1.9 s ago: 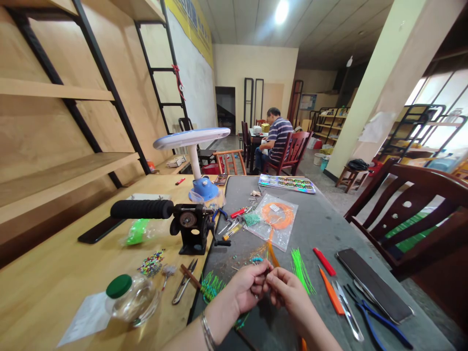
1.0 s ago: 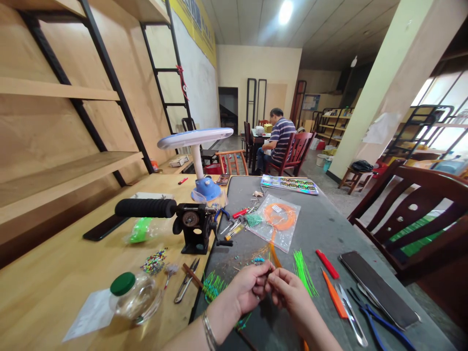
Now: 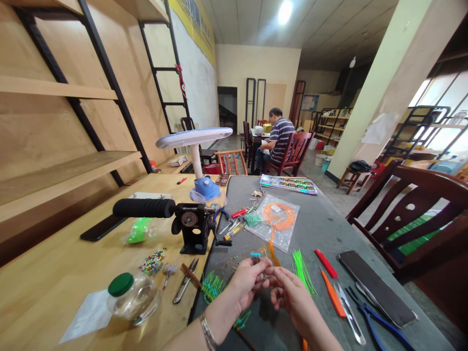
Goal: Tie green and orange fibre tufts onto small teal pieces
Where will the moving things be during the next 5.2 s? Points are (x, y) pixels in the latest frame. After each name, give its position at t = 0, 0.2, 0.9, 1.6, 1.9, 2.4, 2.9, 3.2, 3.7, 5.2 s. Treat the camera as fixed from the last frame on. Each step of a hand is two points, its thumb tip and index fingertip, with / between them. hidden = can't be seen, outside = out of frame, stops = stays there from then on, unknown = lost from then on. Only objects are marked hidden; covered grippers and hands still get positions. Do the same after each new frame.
small teal-topped piece: (256, 255) (255, 256) (255, 255) (269, 268) (278, 276) (267, 262) (269, 264) (269, 266) (270, 268) (254, 259)
thin green fibre strand: hidden hidden (265, 253) (280, 268) hidden hidden hidden hidden hidden hidden
left hand: (272, 256)/(270, 265) (271, 256)/(269, 264) (271, 259)/(269, 264) (286, 281)/(285, 276) (294, 289)/(289, 291) (283, 270)/(279, 276) (285, 273)/(279, 277) (287, 276)/(280, 281) (287, 278)/(281, 282) (266, 260)/(267, 261)
right hand: (272, 268)/(265, 273) (267, 274)/(267, 279) (287, 259)/(278, 272) (300, 259)/(290, 270) (301, 258)/(292, 272) (310, 263)/(307, 262) (280, 265)/(279, 271) (287, 260)/(288, 267) (294, 256)/(295, 262) (266, 269)/(267, 279)

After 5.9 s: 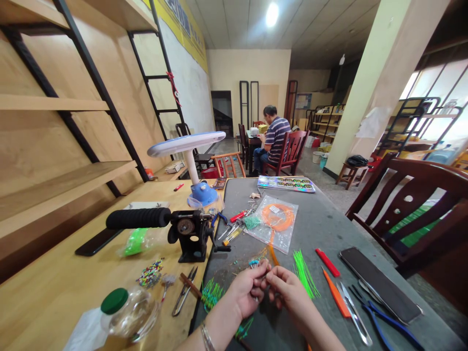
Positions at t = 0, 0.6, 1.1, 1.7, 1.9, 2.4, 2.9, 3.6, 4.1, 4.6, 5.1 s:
left hand: (267, 262)/(268, 265) (268, 262)/(268, 264) (267, 263)/(268, 264) (267, 262)/(268, 264) (268, 262)/(268, 264) (269, 261)/(267, 260) (267, 260)/(267, 265) (266, 260)/(268, 265) (269, 261)/(268, 263) (270, 261)/(267, 258) (270, 260)/(263, 257)
right hand: (265, 273)/(267, 282) (265, 272)/(267, 283) (265, 272)/(267, 283) (265, 272)/(267, 282) (266, 272)/(267, 282) (267, 269)/(266, 282) (265, 270)/(267, 282) (264, 270)/(266, 280) (265, 269)/(265, 280) (268, 267)/(267, 279) (272, 263)/(265, 274)

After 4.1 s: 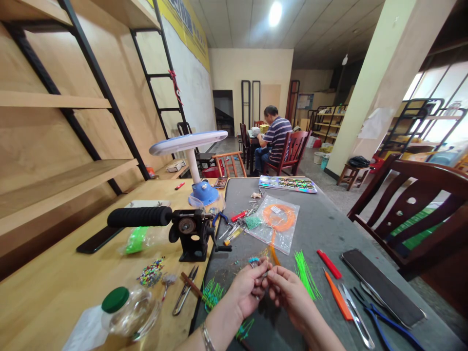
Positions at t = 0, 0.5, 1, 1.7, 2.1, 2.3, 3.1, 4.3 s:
left hand: (270, 261)/(270, 264) (272, 262)/(268, 259) (272, 261)/(264, 257) (271, 260)/(263, 257) (271, 260)/(266, 255) (278, 266)/(273, 260) (272, 258)/(267, 259) (274, 265)/(273, 263)
right hand: (266, 269)/(267, 281) (269, 267)/(268, 280) (273, 264)/(266, 275) (269, 267)/(272, 277) (287, 253)/(276, 273) (291, 255)/(280, 277) (297, 264)/(295, 265) (280, 249)/(281, 257)

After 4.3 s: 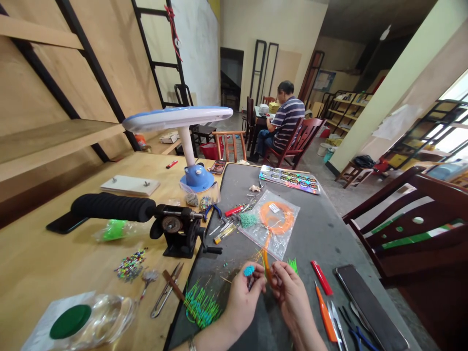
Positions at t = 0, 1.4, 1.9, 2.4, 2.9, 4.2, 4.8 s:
small teal-topped piece: (249, 271) (240, 261) stops
thin green fibre strand: (263, 259) (254, 257) (254, 256) (254, 255) (254, 256) (251, 251) (252, 252)
left hand: (266, 278)/(265, 275) (258, 268)/(254, 262) (256, 266)/(254, 263) (256, 266)/(254, 263) (257, 266)/(254, 262) (255, 260)/(248, 259) (258, 261)/(250, 256)
right hand: (275, 263)/(275, 269) (260, 276)/(262, 286) (255, 276)/(258, 284) (254, 276)/(257, 284) (255, 276)/(257, 283) (264, 274)/(263, 267) (259, 271)/(257, 276)

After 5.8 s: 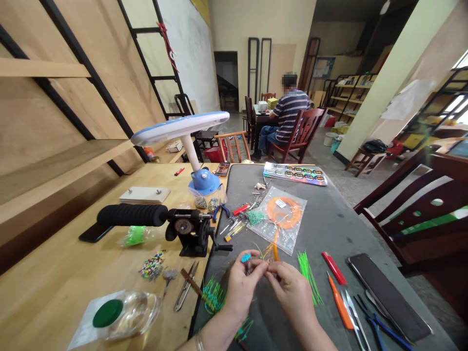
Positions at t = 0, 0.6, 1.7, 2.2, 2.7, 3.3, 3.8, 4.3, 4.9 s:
small teal-topped piece: (246, 258) (252, 263) (259, 271) (240, 269) (227, 272) (242, 276) (238, 270) (238, 267) (240, 266)
thin green fibre strand: (259, 251) (265, 255) (261, 253) hidden hidden hidden hidden (244, 257) (245, 257)
left hand: (265, 262)/(259, 254) (266, 264)/(266, 261) (263, 271)/(270, 266) (247, 266)/(252, 260) (229, 268)/(239, 259) (261, 285)/(260, 282) (256, 274)/(253, 279) stops
right hand: (267, 270)/(264, 274) (270, 272)/(266, 274) (271, 270)/(265, 274) (272, 268)/(272, 275) (279, 272)/(278, 280) (262, 287)/(261, 297) (256, 288)/(252, 277) (257, 285)/(256, 291) (257, 280)/(256, 288)

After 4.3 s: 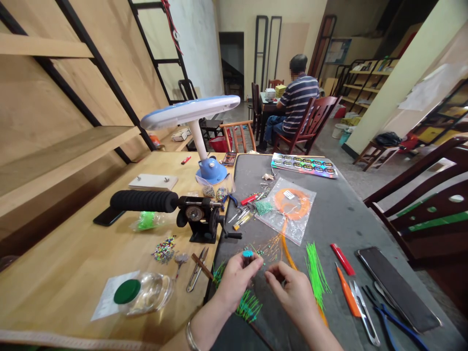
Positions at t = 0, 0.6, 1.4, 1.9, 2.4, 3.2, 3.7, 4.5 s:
small teal-topped piece: (248, 254) (251, 254) (256, 251) (257, 249) (255, 246) (258, 251) (272, 275) (292, 274)
thin green fibre strand: (254, 246) (255, 246) (261, 236) (260, 233) (259, 232) (260, 235) (282, 263) hidden
left hand: (264, 259)/(261, 263) (265, 258)/(264, 263) (269, 256)/(269, 261) (269, 253)/(269, 257) (266, 250)/(267, 254) (266, 255)/(268, 260) (266, 279)/(271, 286) (297, 276)/(298, 285)
right hand: (267, 273)/(266, 278) (268, 268)/(265, 275) (271, 264)/(270, 271) (270, 261)/(270, 268) (269, 262)/(266, 261) (270, 257)/(265, 252) (283, 244)/(280, 252) (311, 283)/(311, 262)

